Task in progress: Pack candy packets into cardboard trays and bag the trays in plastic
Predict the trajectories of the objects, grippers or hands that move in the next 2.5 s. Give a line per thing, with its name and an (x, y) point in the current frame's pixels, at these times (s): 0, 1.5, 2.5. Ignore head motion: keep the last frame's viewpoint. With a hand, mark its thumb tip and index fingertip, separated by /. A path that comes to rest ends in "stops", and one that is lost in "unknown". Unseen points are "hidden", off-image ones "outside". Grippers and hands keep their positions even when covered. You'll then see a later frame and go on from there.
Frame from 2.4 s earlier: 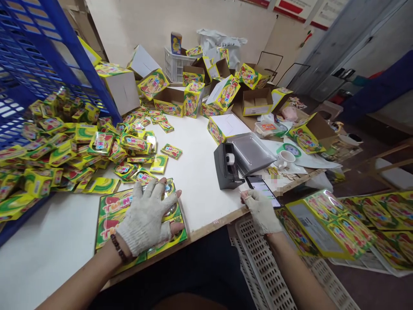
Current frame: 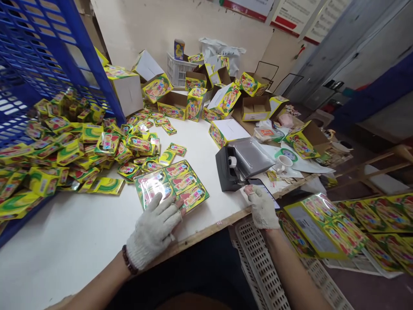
plastic-wrapped tray of candy packets: (172, 189) (173, 190) (177, 200)
left hand: (170, 223)/(184, 214) (174, 217)/(176, 215) (162, 242)/(163, 250)
right hand: (244, 187)/(242, 191) (195, 204)/(194, 217) (244, 181)/(241, 185)

